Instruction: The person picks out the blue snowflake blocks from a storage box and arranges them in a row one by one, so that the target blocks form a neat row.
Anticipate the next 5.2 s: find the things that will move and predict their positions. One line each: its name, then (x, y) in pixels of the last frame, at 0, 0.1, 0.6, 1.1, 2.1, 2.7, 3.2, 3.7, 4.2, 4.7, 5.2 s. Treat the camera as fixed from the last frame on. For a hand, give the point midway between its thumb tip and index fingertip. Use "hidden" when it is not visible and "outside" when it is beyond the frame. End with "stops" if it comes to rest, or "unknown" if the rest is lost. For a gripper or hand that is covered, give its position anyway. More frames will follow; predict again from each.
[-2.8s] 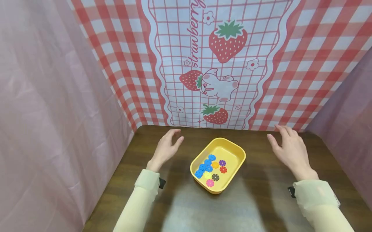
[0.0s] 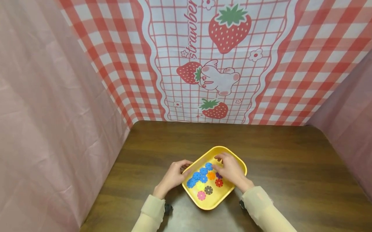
yellow storage box: (214, 177) (214, 179) (211, 181) (210, 181) (205, 180) (201, 179) stops
blue snowflake block: (209, 166) (209, 166) (203, 169) (203, 169) (205, 166) (221, 167) (233, 176) (237, 181) (236, 186) stops
left hand: (196, 167) (196, 168) (192, 169) (191, 170) (186, 169) (184, 169) stops
right hand: (216, 162) (214, 163) (209, 167) (207, 168) (208, 166) (223, 168) (234, 176) (239, 181) (238, 186) (238, 185) (239, 178)

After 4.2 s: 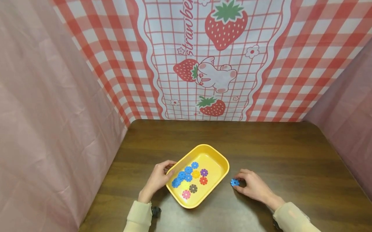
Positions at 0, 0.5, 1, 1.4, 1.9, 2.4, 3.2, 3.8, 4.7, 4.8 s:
right hand: (236, 182) (236, 182) (237, 175) (232, 158) (214, 153) (201, 158) (197, 163) stops

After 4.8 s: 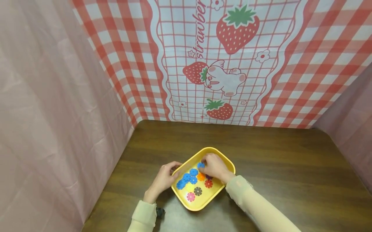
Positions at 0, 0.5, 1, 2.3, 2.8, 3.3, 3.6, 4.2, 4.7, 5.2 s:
blue snowflake block: (201, 166) (204, 164) (211, 163) (246, 173) (249, 182) (250, 187) stops
right hand: (203, 166) (207, 165) (213, 163) (247, 174) (250, 182) (250, 187) (250, 187) (250, 187) (251, 186) (247, 175)

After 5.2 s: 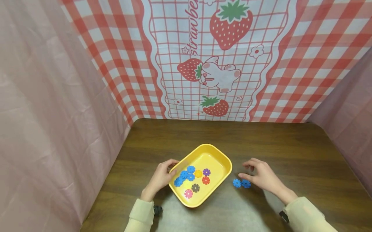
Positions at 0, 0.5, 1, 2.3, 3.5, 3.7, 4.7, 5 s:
blue snowflake block: (184, 174) (184, 174) (184, 174) (184, 174) (185, 173) (185, 173) (189, 169) (193, 165)
right hand: (243, 170) (230, 160) (212, 156) (187, 172) (187, 174) (187, 174) (192, 170) (197, 167)

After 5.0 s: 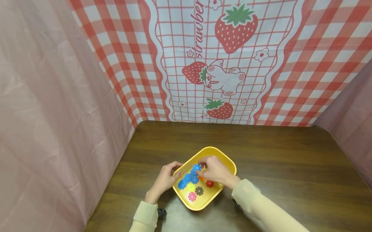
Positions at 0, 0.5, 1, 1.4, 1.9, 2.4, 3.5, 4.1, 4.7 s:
blue snowflake block: (197, 168) (206, 164) (220, 162) (233, 165) (251, 172) (257, 181) (260, 187) stops
right hand: (200, 169) (209, 166) (223, 164) (236, 165) (252, 173) (260, 182) (261, 188) (261, 183) (251, 172)

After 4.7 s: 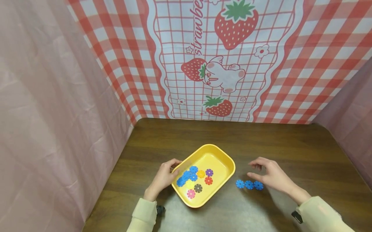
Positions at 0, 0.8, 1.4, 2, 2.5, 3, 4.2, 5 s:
blue snowflake block: (187, 175) (187, 175) (187, 175) (187, 175) (187, 174) (187, 174) (190, 173) (196, 171)
right hand: (250, 170) (224, 159) (203, 163) (194, 171) (191, 173) (190, 174) (194, 174) (201, 172)

